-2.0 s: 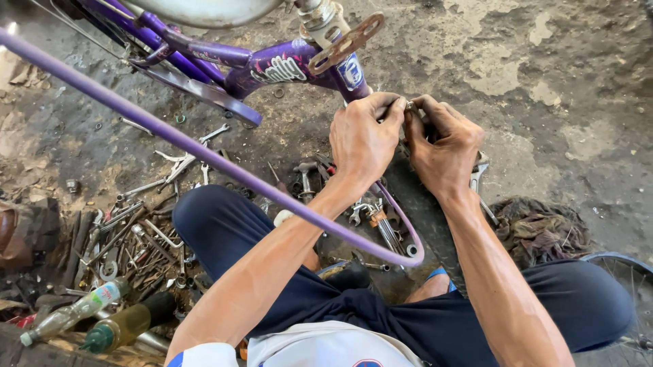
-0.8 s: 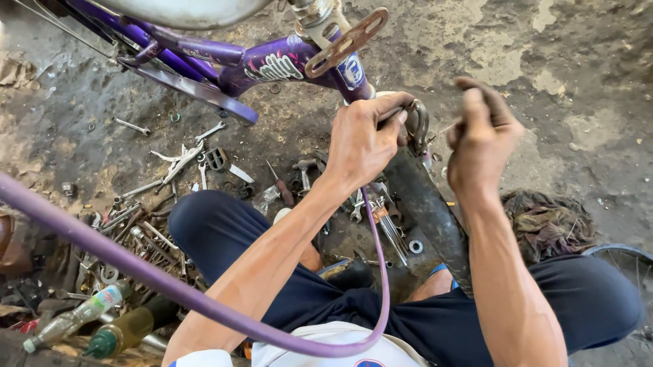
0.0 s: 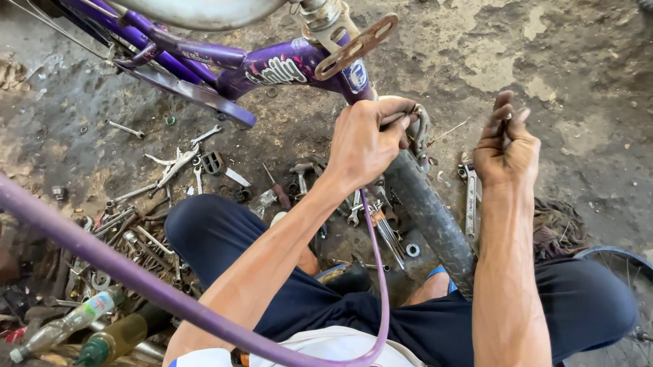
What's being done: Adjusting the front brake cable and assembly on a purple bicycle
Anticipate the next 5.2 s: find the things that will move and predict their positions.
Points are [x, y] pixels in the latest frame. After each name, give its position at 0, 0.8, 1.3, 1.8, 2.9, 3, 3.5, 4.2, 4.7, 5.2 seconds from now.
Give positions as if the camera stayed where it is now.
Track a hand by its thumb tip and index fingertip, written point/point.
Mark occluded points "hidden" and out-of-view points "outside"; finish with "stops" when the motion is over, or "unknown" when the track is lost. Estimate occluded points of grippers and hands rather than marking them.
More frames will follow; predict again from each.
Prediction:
small metal nut: [507, 117] [440, 117] [422, 109] [444, 117] [418, 115] stops
purple brake cable: [245, 343] [364, 287] [361, 287] [366, 289] [369, 303] stops
metal brake caliper: [420, 128] [424, 131] [417, 136] [420, 131] [414, 140] stops
right hand: [525, 109]/[514, 103] [446, 114]/[446, 113] [423, 111]/[434, 107] [451, 111]/[452, 117] [421, 115]/[426, 113] [425, 121]/[429, 115] [425, 123]/[431, 119] [425, 121]/[427, 116] [426, 122]/[426, 117] [422, 119]/[434, 124]

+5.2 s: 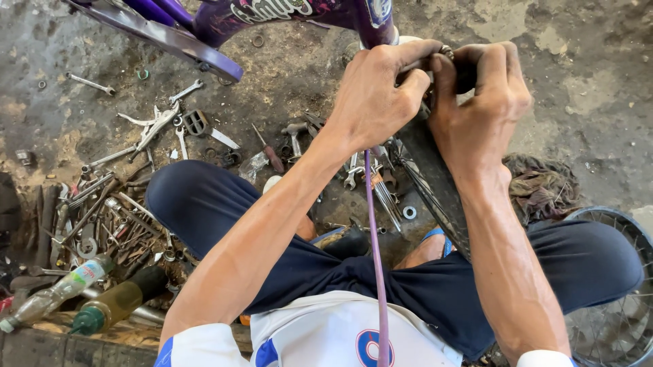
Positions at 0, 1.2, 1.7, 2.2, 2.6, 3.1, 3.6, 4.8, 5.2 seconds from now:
small open-ended wrench: hidden hidden hidden hidden hidden hidden hidden [417, 271] [505, 45]
purple brake cable: [380, 277] [380, 278] [378, 279] [377, 281] [375, 280] [366, 259] [373, 228] [348, 248] [349, 254]
metal brake caliper: [430, 90] [431, 87] [430, 88] [430, 87] [441, 92] [449, 93] [459, 88] [443, 77] [441, 78]
left hand: [416, 78]/[438, 52] [416, 78]/[439, 52] [414, 80]/[435, 54] [414, 79]/[436, 51] [418, 84]/[440, 54] [421, 96]/[443, 67] [425, 97]/[452, 64] [409, 85]/[434, 55] [414, 81]/[437, 53]
right hand: [442, 58]/[459, 63] [449, 53]/[450, 77] [453, 54]/[454, 86] [451, 52]/[458, 83] [456, 80]/[463, 95] [327, 194]/[325, 191] [325, 195]/[323, 191] [443, 289]/[414, 260] [528, 44]/[511, 34]

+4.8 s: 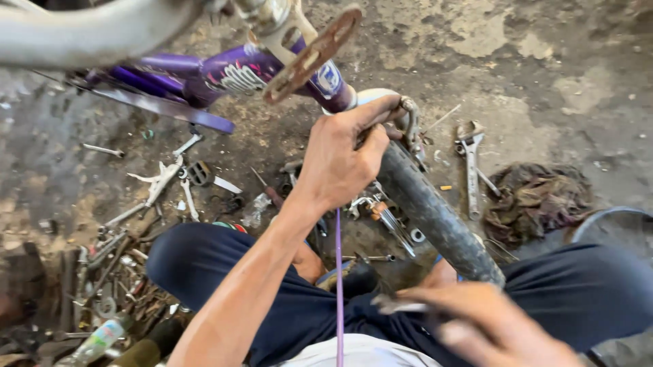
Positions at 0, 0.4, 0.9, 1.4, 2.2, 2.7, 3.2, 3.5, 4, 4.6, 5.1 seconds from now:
small open-ended wrench: [413, 308] [466, 87] [432, 60] [436, 70] [436, 66] [413, 81] [428, 82] [444, 74] [449, 81] [446, 78] [437, 122]
purple brake cable: [340, 296] [341, 302] [352, 303] [349, 308] [352, 306] [358, 307] [361, 311] [364, 309] [368, 305] [372, 301] [369, 300]
right hand: [440, 326]/[411, 296] [488, 84]/[469, 79] [488, 47]/[430, 41] [485, 59]/[435, 57] [486, 62]/[442, 50] [445, 52]/[430, 59] [455, 66]/[432, 70] [445, 68]/[436, 72] [458, 69]/[450, 70] [463, 73]/[450, 69] [444, 128]/[437, 119]

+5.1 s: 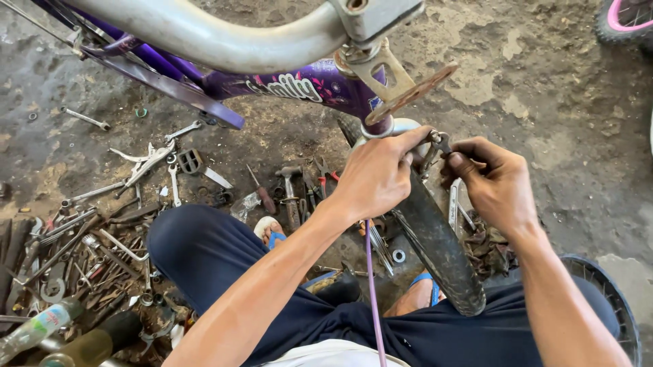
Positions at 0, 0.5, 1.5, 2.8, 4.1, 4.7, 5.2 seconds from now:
small open-ended wrench: [449, 155] [460, 141] [451, 140] [439, 158] [482, 133] [460, 111] [454, 137]
purple brake cable: [373, 303] [373, 303] [361, 302] [365, 303] [364, 308] [362, 304] [355, 301]
right hand: [454, 161]/[449, 153] [469, 149]/[452, 135] [464, 143]/[447, 136] [432, 145]/[444, 140] [465, 150]/[463, 127] [464, 109]/[463, 116] [463, 130]/[455, 132]

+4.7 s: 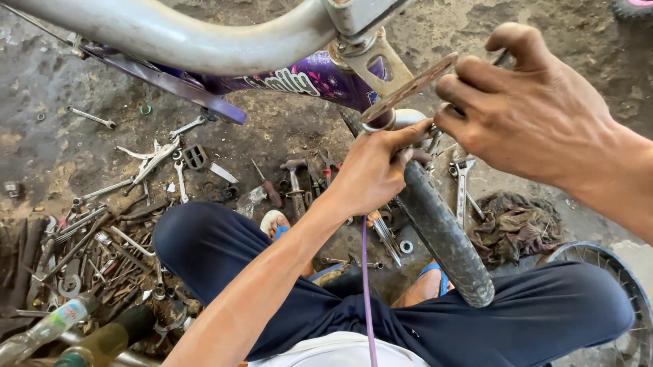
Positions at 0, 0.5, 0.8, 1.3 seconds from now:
small open-ended wrench: [464, 100] [459, 126] [462, 129] [465, 121]
purple brake cable: [367, 301] [360, 299] [361, 301] [364, 315]
right hand: [468, 99]/[467, 106] [468, 118]/[460, 121] [465, 123]/[465, 123] [491, 111]/[476, 107]

